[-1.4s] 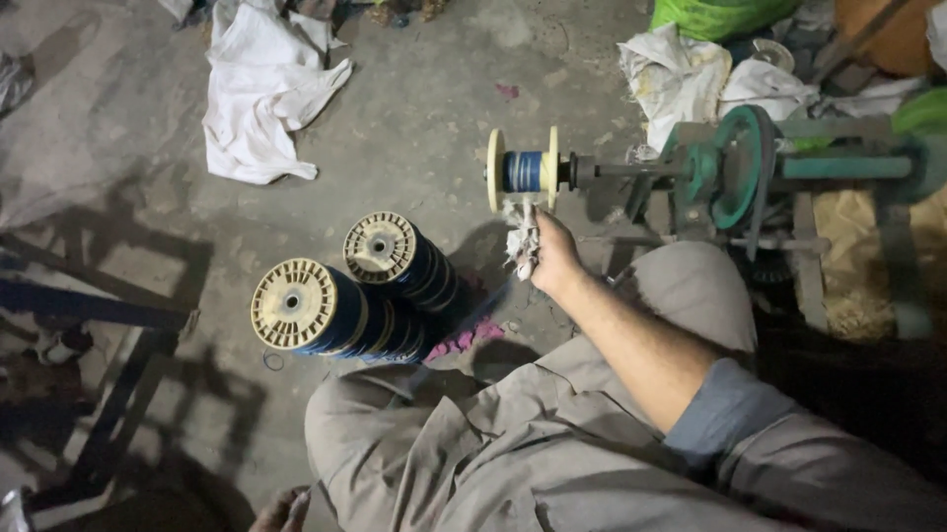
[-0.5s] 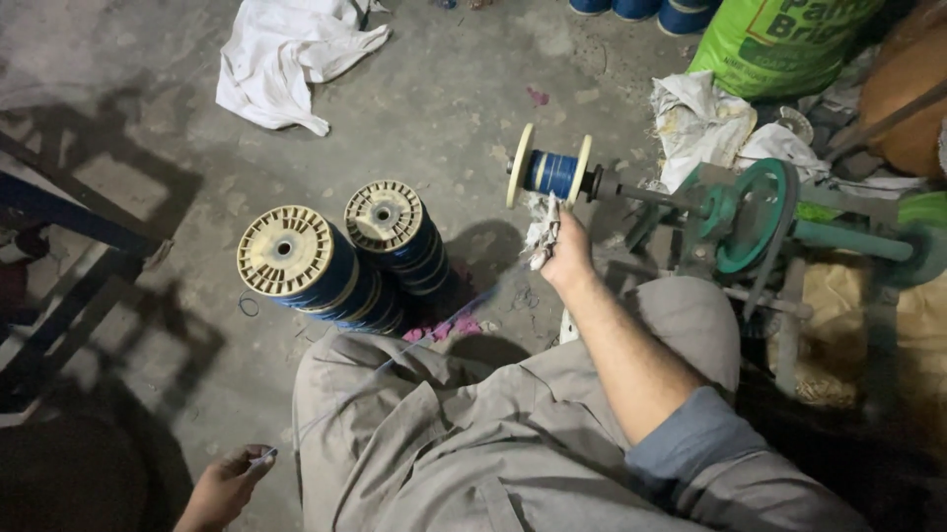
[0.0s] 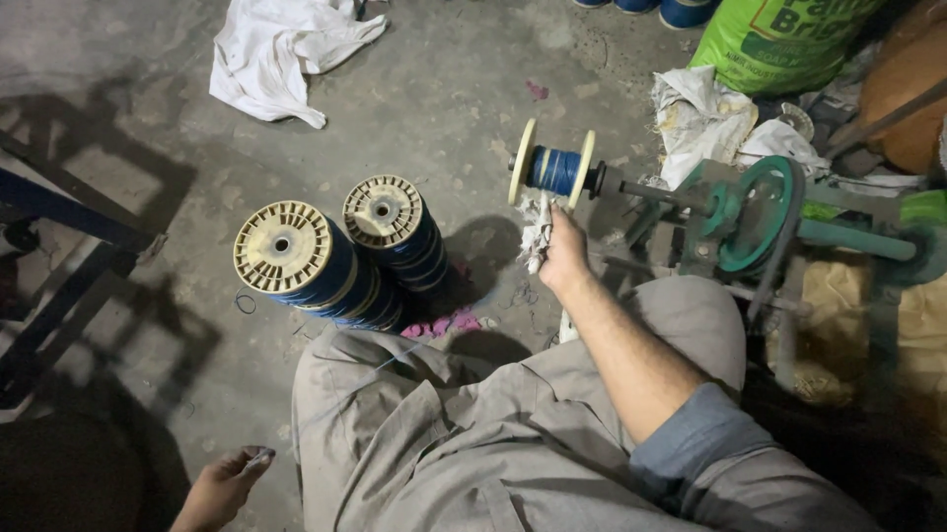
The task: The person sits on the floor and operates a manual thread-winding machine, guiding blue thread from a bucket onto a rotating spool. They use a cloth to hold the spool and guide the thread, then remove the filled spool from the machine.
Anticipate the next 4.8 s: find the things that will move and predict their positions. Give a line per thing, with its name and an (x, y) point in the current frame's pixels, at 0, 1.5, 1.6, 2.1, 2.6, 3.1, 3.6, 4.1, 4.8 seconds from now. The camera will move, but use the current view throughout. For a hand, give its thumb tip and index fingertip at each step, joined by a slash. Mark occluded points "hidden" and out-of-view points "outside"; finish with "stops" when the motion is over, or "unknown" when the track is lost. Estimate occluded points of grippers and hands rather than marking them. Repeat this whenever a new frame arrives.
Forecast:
crumpled white rag: (534, 232) (505, 245) (507, 244) (514, 237) (483, 265) (498, 248) (524, 230) (539, 219) (553, 212)
left hand: (266, 454)/(273, 464) (277, 457)/(276, 466) (277, 457)/(280, 463) (279, 461)/(285, 467) (279, 461)/(278, 466) (280, 467)/(285, 474) stops
right hand: (553, 205)/(537, 208) (519, 218)/(509, 214) (521, 217)/(509, 215) (531, 209)/(518, 209) (496, 239)/(489, 234) (514, 225)/(504, 220) (540, 204)/(524, 211) (556, 193)/(541, 197) (572, 191)/(550, 194)

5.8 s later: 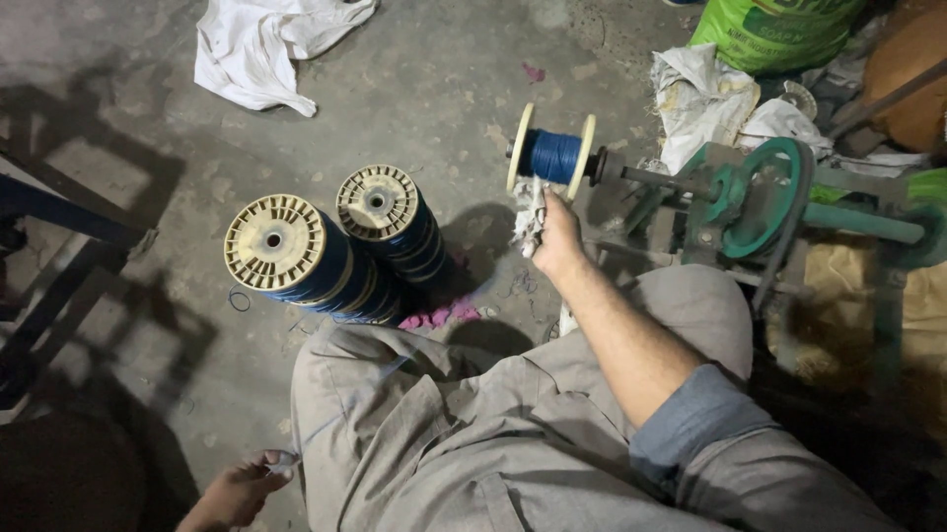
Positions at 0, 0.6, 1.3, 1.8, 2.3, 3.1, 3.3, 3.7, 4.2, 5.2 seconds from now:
crumpled white rag: (528, 216) (509, 229) (544, 206) (553, 201) (522, 219) (491, 244) (494, 241) (510, 228) (530, 214) (554, 201)
right hand: (545, 186)/(529, 190) (526, 201)/(508, 210) (561, 180)/(542, 185) (571, 176)/(550, 180) (541, 196)/(528, 194) (503, 219)/(494, 214) (509, 218)/(499, 211) (528, 200)/(512, 204) (547, 189)/(534, 192) (573, 173)/(555, 179)

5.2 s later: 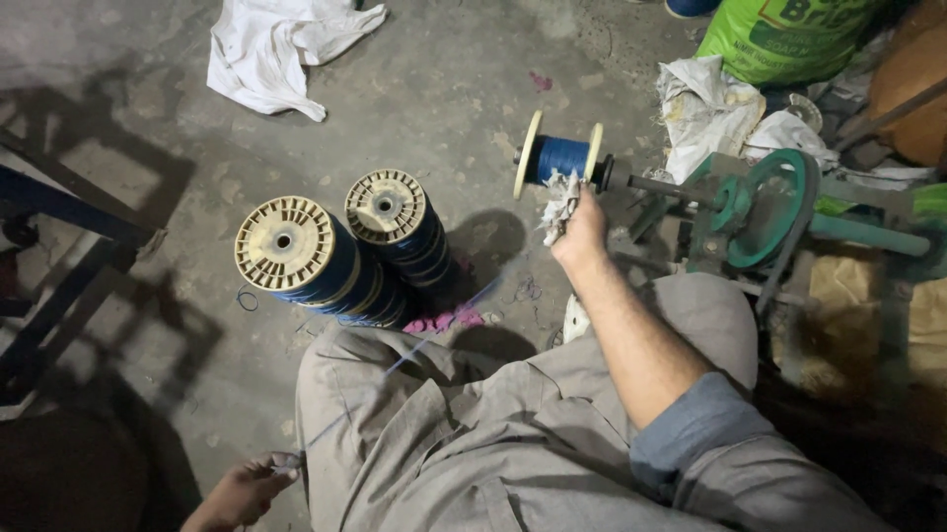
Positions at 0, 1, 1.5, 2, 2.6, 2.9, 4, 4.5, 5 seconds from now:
crumpled white rag: (559, 205) (515, 233) (503, 244) (511, 234) (536, 219) (546, 212) (543, 216) (529, 222) (504, 241)
blue thread strand: (419, 346) (405, 361) (399, 364) (406, 356) (416, 356) (417, 356) (414, 355) (417, 357) (401, 360)
right hand: (579, 178)/(561, 184) (532, 207)/(518, 205) (517, 219)/(505, 215) (532, 208)/(515, 207) (556, 191)/(542, 195) (565, 189)/(545, 192) (562, 188)/(549, 194) (544, 195)/(531, 198) (518, 212)/(505, 209)

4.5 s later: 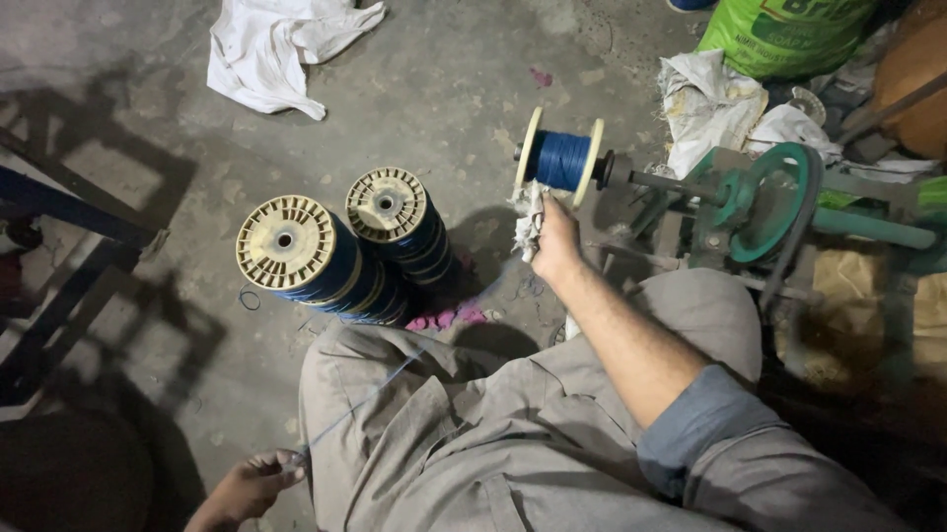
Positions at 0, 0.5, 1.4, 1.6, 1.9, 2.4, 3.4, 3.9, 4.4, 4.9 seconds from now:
crumpled white rag: (528, 219) (503, 238) (531, 217) (537, 213) (545, 211) (559, 202) (517, 226) (503, 234) (523, 221) (542, 211)
right hand: (543, 191)/(530, 195) (517, 208)/(504, 206) (548, 189)/(534, 195) (556, 186)/(541, 188) (562, 185)/(546, 189) (580, 176)/(558, 178) (533, 196)/(518, 201) (517, 208)/(504, 208) (539, 194)/(525, 201) (562, 183)/(548, 187)

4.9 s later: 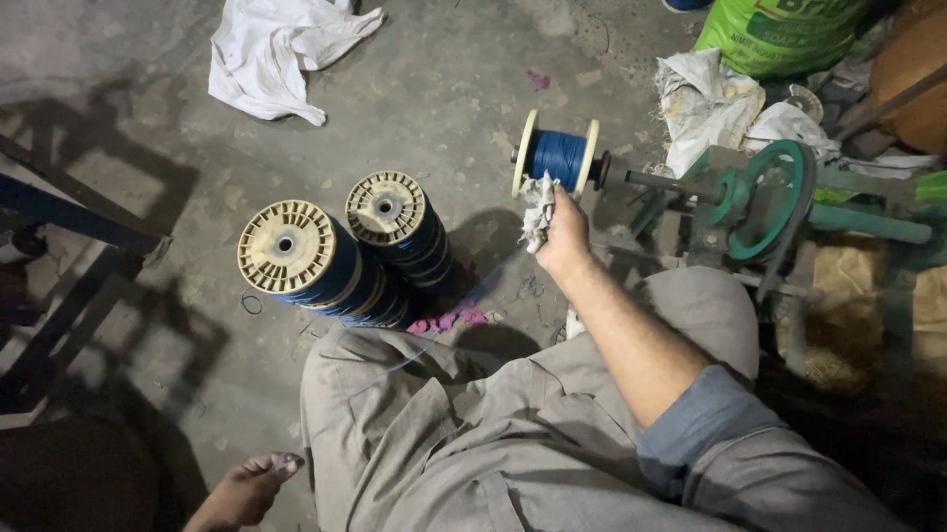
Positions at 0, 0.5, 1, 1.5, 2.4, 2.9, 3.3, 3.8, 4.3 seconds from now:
crumpled white rag: (536, 213) (555, 201) (558, 198) (535, 213) (502, 235) (493, 244) (517, 224) (534, 213) (548, 207)
right hand: (555, 185)/(541, 189) (575, 172)/(557, 179) (577, 175)/(555, 178) (551, 184)/(537, 188) (517, 211)/(504, 207) (505, 218)/(493, 215) (533, 197)/(518, 198) (550, 188)/(534, 190) (572, 177)/(552, 184)

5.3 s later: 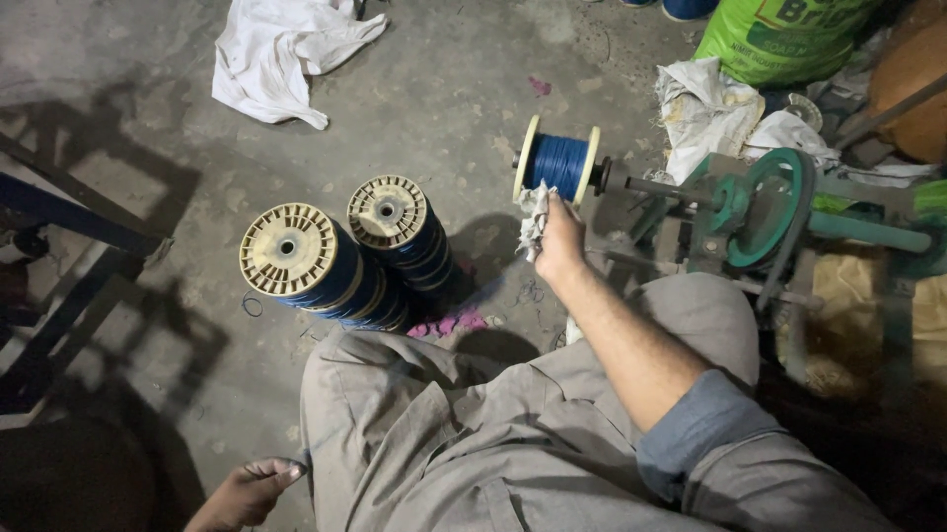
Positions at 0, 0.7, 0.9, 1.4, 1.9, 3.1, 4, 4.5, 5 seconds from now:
crumpled white rag: (533, 220) (503, 240) (497, 246) (516, 231) (541, 215) (543, 216) (503, 241) hidden hidden
blue thread strand: (411, 355) (407, 362) (404, 367) (408, 359) (414, 354) (421, 361) (395, 374) (689, 335) hidden
left hand: (296, 470)/(294, 479) (296, 467)/(297, 478) (296, 467)/(292, 479) (296, 469)/(297, 477) (299, 469)/(299, 478) (300, 467)/(300, 477) (296, 462)/(282, 481) (617, 305)/(617, 297) (620, 300)/(613, 297)
right hand: (552, 194)/(542, 196) (519, 214)/(507, 210) (512, 222)/(500, 226) (531, 204)/(517, 207) (558, 189)/(547, 193) (553, 184)/(543, 191) (506, 207)/(504, 220) unknown

